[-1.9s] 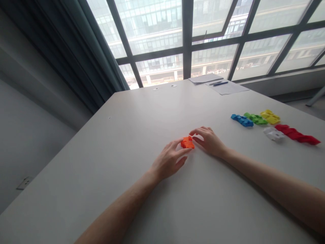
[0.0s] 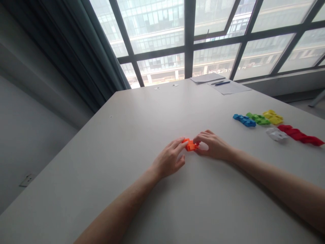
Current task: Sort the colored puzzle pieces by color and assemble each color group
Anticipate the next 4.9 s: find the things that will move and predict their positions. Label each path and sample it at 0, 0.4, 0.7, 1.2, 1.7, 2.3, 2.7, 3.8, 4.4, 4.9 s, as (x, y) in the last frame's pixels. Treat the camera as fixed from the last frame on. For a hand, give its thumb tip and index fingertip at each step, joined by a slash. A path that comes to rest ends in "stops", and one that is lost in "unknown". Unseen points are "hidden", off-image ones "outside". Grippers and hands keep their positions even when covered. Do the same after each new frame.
left hand: (182, 156)/(191, 143) (180, 156)/(189, 141) (179, 154)/(184, 139) (176, 150)/(180, 141) (176, 151)/(182, 144) (174, 153)/(177, 145) (172, 161)/(175, 150) (160, 151)/(164, 143) stops
right hand: (197, 148)/(195, 146) (194, 148)/(192, 142) (193, 151)/(189, 139) (195, 150)/(187, 136) (194, 149)/(187, 135) (194, 174)/(185, 174) (194, 173)/(182, 171) (194, 172)/(183, 172) (196, 171)/(185, 172) (194, 150)/(182, 136)

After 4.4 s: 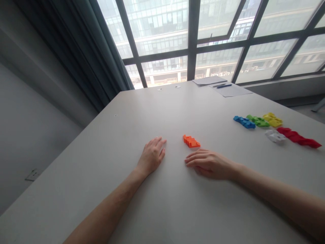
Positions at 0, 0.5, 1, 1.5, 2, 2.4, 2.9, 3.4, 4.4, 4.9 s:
orange puzzle pieces: (191, 142) (191, 142) (213, 143) (254, 136) stops
right hand: (196, 167)/(187, 168) (195, 149)/(184, 135) (217, 148)/(203, 135) (257, 139)/(246, 127) (246, 138)/(234, 129) (192, 156)/(183, 151) (194, 154)/(185, 147) stops

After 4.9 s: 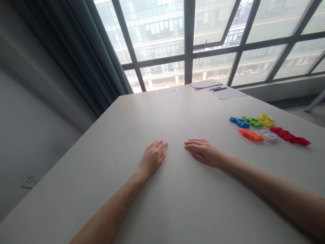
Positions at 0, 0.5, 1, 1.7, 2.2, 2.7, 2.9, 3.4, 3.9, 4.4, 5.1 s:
orange puzzle pieces: (251, 136) (251, 136) (251, 136) (251, 136) (251, 136) (249, 136) (249, 136) (211, 150) (195, 156) (193, 146) (190, 149)
blue puzzle pieces: (239, 122) (239, 122) (239, 122) (239, 122) (239, 122) (236, 122) (234, 121) (190, 137) (173, 149) (174, 149) (169, 157)
green puzzle pieces: (252, 121) (252, 121) (252, 121) (252, 121) (252, 121) (243, 118) (240, 118) (189, 128) (168, 137) (170, 139) (164, 150)
yellow puzzle pieces: (266, 120) (266, 120) (266, 120) (266, 120) (266, 120) (251, 116) (247, 115) (193, 123) (173, 132) (173, 131) (166, 131)
red puzzle pieces: (289, 136) (289, 136) (289, 136) (289, 136) (289, 136) (266, 129) (259, 128) (205, 134) (185, 141) (184, 139) (174, 141)
white puzzle pieces: (269, 135) (269, 135) (269, 135) (269, 135) (269, 135) (258, 133) (255, 133) (200, 143) (182, 151) (183, 154) (185, 150)
left hand: (162, 151)/(167, 144) (163, 151)/(167, 144) (163, 151)/(167, 143) (163, 151)/(167, 144) (162, 151)/(167, 144) (162, 151)/(168, 143) (162, 151)/(167, 143) (163, 148)/(165, 140) (172, 156)/(176, 144) (178, 152)/(179, 140) (168, 152)/(167, 139)
right hand: (192, 154)/(185, 149) (193, 154)/(184, 149) (193, 153)/(184, 149) (193, 154)/(185, 150) (296, 99)/(287, 97) unknown

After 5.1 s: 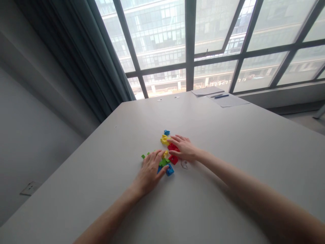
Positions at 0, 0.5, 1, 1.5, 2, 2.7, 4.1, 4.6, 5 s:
orange puzzle pieces: (190, 162) (187, 164) (187, 159) (185, 167) (175, 173) (174, 182) (174, 182) (174, 182) (171, 172)
blue puzzle pieces: (168, 169) (163, 163) (162, 160) (150, 153) (151, 155) (151, 157) (170, 153) (162, 150) (162, 149)
green puzzle pieces: (162, 162) (166, 155) (166, 146) (151, 157) (149, 144) (156, 153) (163, 152) (168, 158) (160, 138)
yellow puzzle pieces: (165, 142) (169, 142) (180, 155) (168, 153) (154, 141) (161, 143) (173, 142) (166, 137) (167, 137)
red puzzle pieces: (173, 152) (183, 163) (181, 160) (183, 160) (179, 163) (179, 161) (176, 164) (170, 161) (171, 155)
white puzzle pieces: (185, 163) (200, 180) (204, 181) (204, 181) (204, 188) (206, 189) (189, 164) (179, 157) (172, 152)
left hand: (166, 165)/(166, 151) (170, 147)/(172, 140) (171, 166)/(179, 157) (172, 172)/(181, 161) (161, 149)/(163, 141) (150, 154)/(150, 144) (167, 168)/(170, 162) (172, 176)/(173, 164) (170, 166)/(171, 152)
right hand: (169, 152)/(167, 141) (190, 169)/(176, 164) (182, 149)/(176, 145) (186, 152)/(182, 149) (179, 165)/(171, 158) (172, 141)/(167, 136) (183, 154)/(177, 149) (170, 140)/(165, 139) (179, 148)/(174, 143)

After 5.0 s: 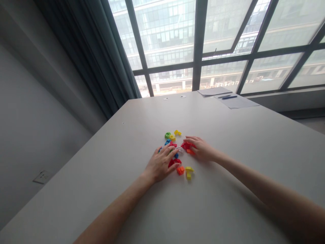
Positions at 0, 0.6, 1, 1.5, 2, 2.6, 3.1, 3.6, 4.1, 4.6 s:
orange puzzle pieces: (181, 169) (187, 169) (188, 170) (183, 159) (179, 162) (165, 165) (132, 163) (129, 162) (123, 159) (118, 156)
blue puzzle pieces: (171, 147) (167, 144) (159, 145) (158, 145) (163, 144) (151, 147) (112, 149) (110, 151) (105, 149) (108, 148)
green puzzle pieces: (168, 136) (167, 145) (164, 147) (165, 144) (167, 141) (155, 154) (117, 148) (113, 153) (109, 148) (112, 151)
yellow puzzle pieces: (175, 135) (170, 140) (173, 136) (169, 142) (169, 146) (155, 151) (118, 153) (120, 150) (129, 138) (117, 148)
red puzzle pieces: (179, 153) (172, 153) (169, 143) (175, 150) (173, 152) (160, 151) (125, 154) (122, 155) (119, 139) (114, 152)
white puzzle pieces: (180, 150) (174, 144) (176, 146) (181, 149) (182, 155) (150, 153) (125, 151) (118, 147) stops
left hand: (179, 163)/(180, 150) (160, 139)/(163, 133) (182, 168)/(187, 157) (176, 166)/(181, 154) (168, 156)/(170, 145) (157, 129)/(162, 128) (108, 139)/(113, 137) (155, 171)/(164, 162) (132, 152)/(139, 146) (144, 147)/(146, 139)
right hand: (188, 147)/(183, 142) (178, 145)/(174, 136) (178, 133)/(173, 129) (186, 146)/(180, 145) (189, 152)/(186, 142) (162, 138)/(167, 133) (129, 133)/(130, 132) (181, 130)/(178, 132) (219, 158)/(213, 157) (217, 160)/(211, 160)

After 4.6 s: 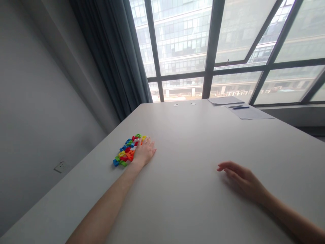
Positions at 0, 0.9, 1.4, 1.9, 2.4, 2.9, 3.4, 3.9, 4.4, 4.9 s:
orange puzzle pieces: (130, 156) (130, 156) (130, 156) (130, 156) (130, 156) (130, 156) (130, 156) (130, 156) (133, 154) (153, 154)
blue puzzle pieces: (124, 149) (124, 149) (124, 149) (124, 149) (124, 149) (124, 149) (124, 149) (124, 149) (132, 138) (157, 137)
green puzzle pieces: (127, 150) (127, 150) (127, 150) (127, 150) (127, 150) (127, 150) (127, 150) (127, 150) (130, 148) (151, 147)
yellow puzzle pieces: (134, 147) (139, 146) (139, 146) (139, 146) (139, 146) (139, 146) (139, 146) (139, 146) (142, 138) (163, 141)
red puzzle pieces: (128, 151) (128, 151) (128, 151) (128, 151) (128, 151) (128, 151) (128, 151) (128, 151) (133, 147) (157, 146)
white puzzle pieces: (134, 148) (134, 148) (134, 148) (134, 148) (134, 148) (134, 148) (134, 148) (134, 148) (141, 140) (164, 143)
left hand: (155, 149)/(156, 142) (168, 163)/(171, 155) (167, 163)/(171, 155) (168, 163)/(171, 156) (169, 164)/(172, 156) (169, 164)/(172, 156) (131, 141)/(134, 137) (113, 135)/(120, 136) (129, 127)/(133, 128) (157, 125)/(162, 127)
right hand: (226, 169)/(220, 169) (219, 177)/(212, 166) stops

